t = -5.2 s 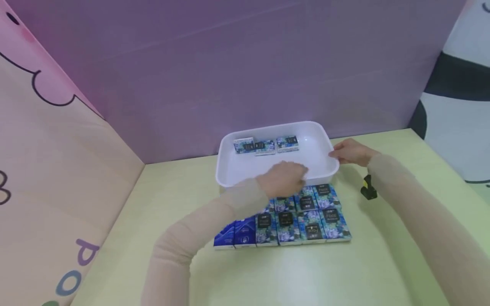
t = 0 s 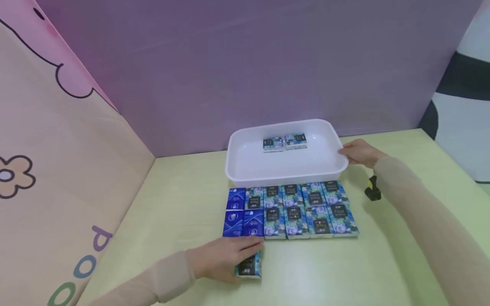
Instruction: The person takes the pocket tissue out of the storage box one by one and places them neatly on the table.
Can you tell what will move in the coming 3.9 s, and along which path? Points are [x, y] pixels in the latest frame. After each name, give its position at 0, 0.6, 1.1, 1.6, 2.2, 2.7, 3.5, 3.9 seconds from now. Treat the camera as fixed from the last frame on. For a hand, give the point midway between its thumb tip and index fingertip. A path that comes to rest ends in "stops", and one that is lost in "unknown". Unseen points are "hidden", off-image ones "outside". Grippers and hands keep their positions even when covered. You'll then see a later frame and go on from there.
blue floral pocket tissue pack: [249, 264] [242, 270] [234, 260] [232, 258] stops
left hand: [254, 262] [245, 269] [235, 263] [233, 262] [232, 261] [235, 260] [261, 153] unknown

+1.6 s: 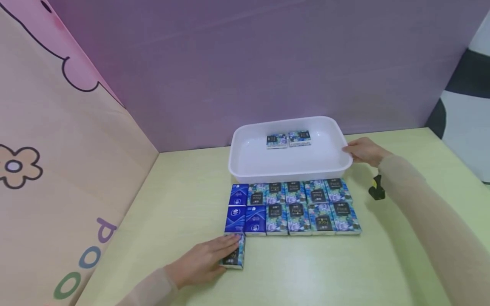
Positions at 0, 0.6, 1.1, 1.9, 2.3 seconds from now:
left hand: [235, 257] [234, 256] [237, 255] [264, 150] unknown

